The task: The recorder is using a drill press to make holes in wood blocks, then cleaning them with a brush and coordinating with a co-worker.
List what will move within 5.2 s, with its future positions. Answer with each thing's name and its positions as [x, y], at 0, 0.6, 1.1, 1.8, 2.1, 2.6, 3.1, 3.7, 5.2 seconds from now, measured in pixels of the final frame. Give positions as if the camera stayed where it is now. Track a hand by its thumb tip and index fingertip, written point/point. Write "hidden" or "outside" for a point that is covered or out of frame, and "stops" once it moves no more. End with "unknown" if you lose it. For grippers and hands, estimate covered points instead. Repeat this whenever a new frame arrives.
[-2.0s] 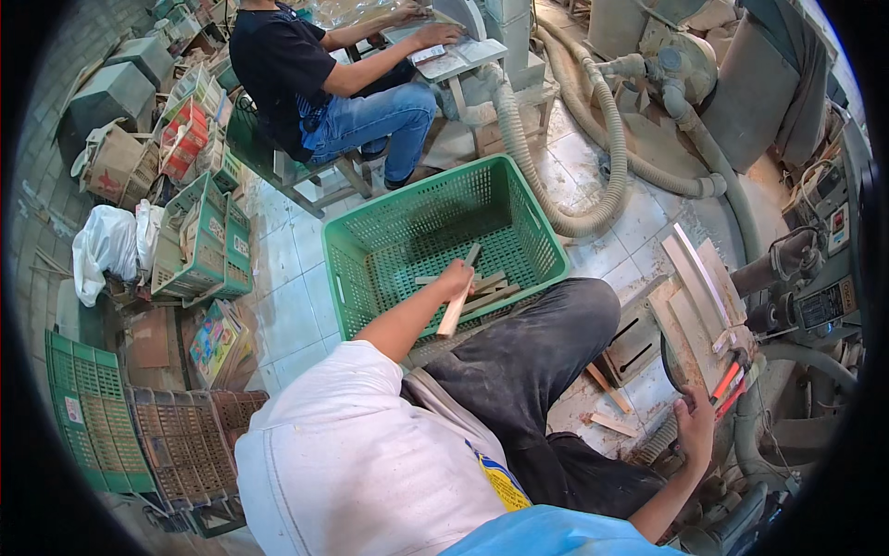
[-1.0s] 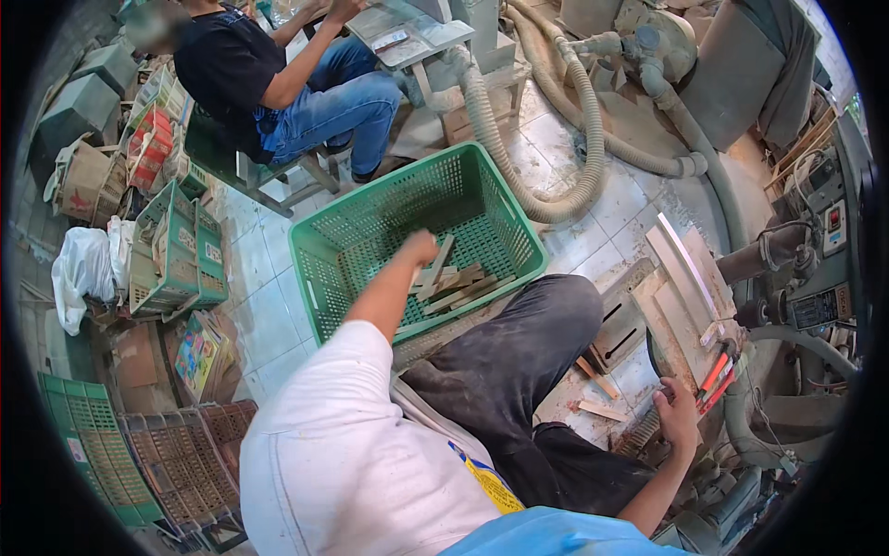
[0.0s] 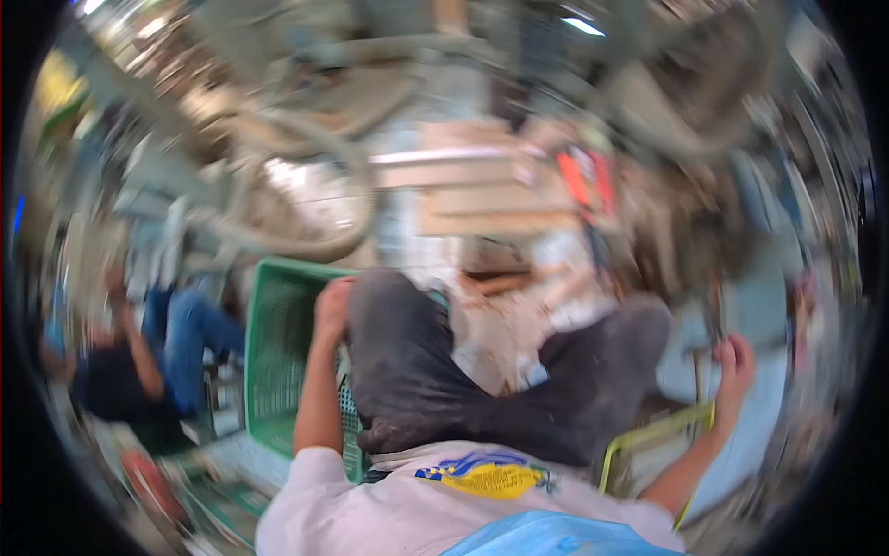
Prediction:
pale wooden slat: hidden hidden [671, 451] [435, 211] [385, 253] [388, 260] [358, 232] [450, 178] [449, 193]
left hand: [347, 287]/[357, 284] [337, 255]/[350, 250] [356, 253]/[354, 246] [435, 235]/[445, 210] [370, 233]/[395, 227] [372, 241]/[403, 239] [350, 219]/[363, 211] [469, 178]/[473, 160] [469, 214]/[480, 197]
right hand: [727, 346]/[727, 338] [645, 451]/[642, 457] [660, 450]/[657, 454] [510, 308]/[516, 271] [514, 215]/[514, 178] [463, 195]/[493, 166] [420, 214]/[427, 201] [519, 259]/[517, 242] [706, 75]/[695, 60]

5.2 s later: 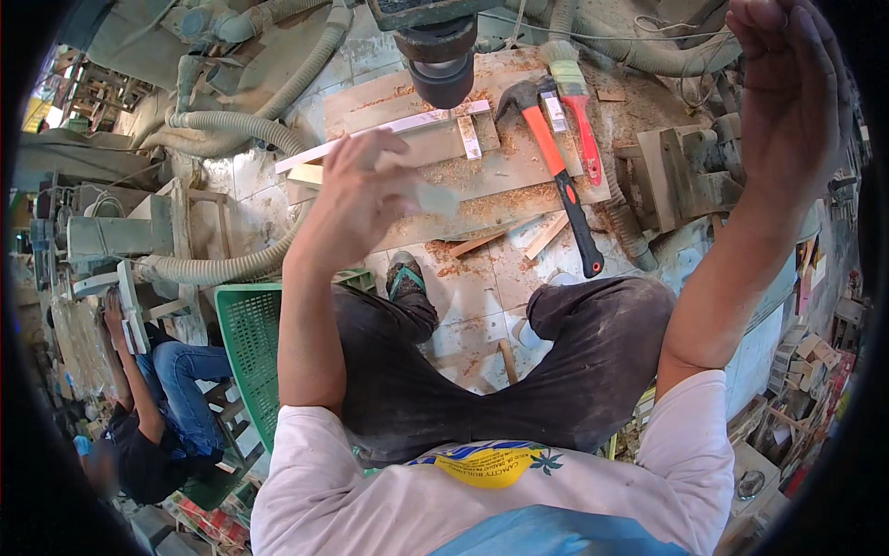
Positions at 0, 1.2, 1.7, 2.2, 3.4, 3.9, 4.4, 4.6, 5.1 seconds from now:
pale wooden slat: [372, 188] [377, 157] [342, 169] [367, 152] [376, 148] stops
left hand: [405, 208]/[415, 182] [419, 170]/[428, 143] [379, 171]/[380, 145] [408, 151]/[410, 125] [426, 148]/[422, 122] stops
right hand: [808, 29]/outside [744, 12]/outside [480, 195]/[477, 121] [490, 146]/[500, 93] unknown

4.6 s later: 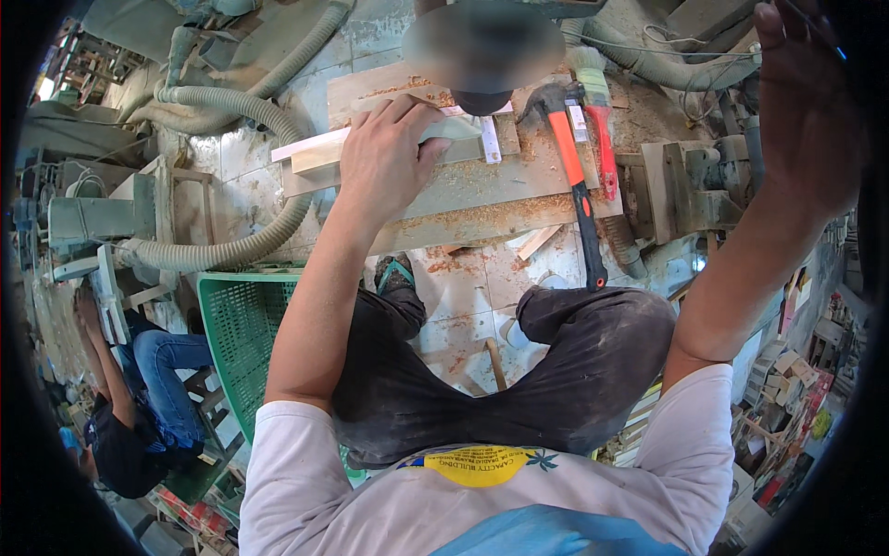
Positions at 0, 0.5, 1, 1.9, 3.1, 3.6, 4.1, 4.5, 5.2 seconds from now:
pale wooden slat: [386, 145] [386, 144] [387, 142] [387, 142] [538, 359] [530, 372] [521, 376] [407, 449] [317, 362]
drill press feed lever: hidden [781, 15] [757, 54] [741, 60] [671, 18] [671, 18] [671, 18] hidden hidden
left hand: [442, 145]/[435, 117] [442, 145]/[439, 119] [441, 146]/[438, 118] [440, 145]/[435, 121] [592, 321]/[505, 318] [504, 356]/[540, 281] [470, 356]/[551, 306] [319, 425]/[447, 387] [315, 360]/[309, 358]

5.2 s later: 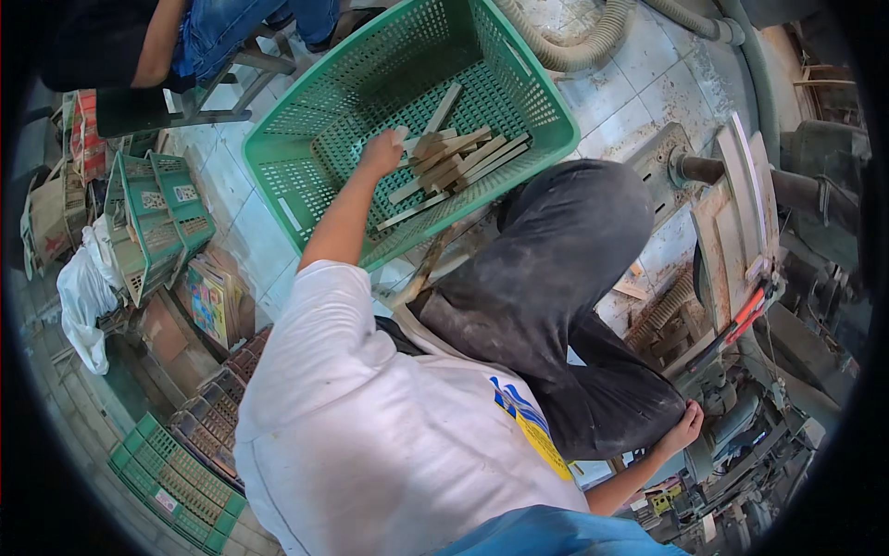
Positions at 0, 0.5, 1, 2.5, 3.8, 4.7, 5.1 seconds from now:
pale wooden slat: [397, 147] [423, 142] [435, 155] [439, 156] hidden hidden hidden
pale wooden slat with a hole: hidden hidden [471, 123] [460, 142] hidden hidden hidden
whitish wooden slat: hidden hidden hidden hidden [510, 456] [692, 356] [727, 155]
left hand: [401, 145]/[394, 136] [435, 131]/[428, 124] [448, 137]/[476, 133] [447, 141]/[433, 131] [514, 72]/[512, 67] [661, 415]/[696, 404] [721, 167]/[733, 147]
right hand: [696, 404]/[689, 402] [698, 408]/[690, 407] [694, 407]/[686, 406] [699, 410]/[691, 406] [528, 452]/[516, 452] [662, 415]/[685, 408] [710, 274]/[728, 251]

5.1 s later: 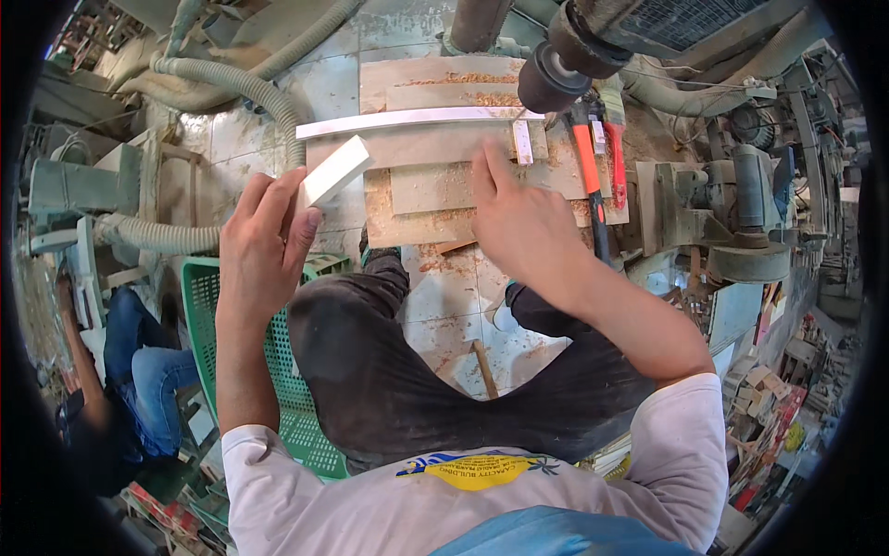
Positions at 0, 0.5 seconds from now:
whitish wooden slat: [306, 192] [374, 151]
left hand: [312, 210]/[303, 175] [395, 164]/[410, 128]
right hand: [493, 216]/[488, 169] [514, 235]/[527, 229]

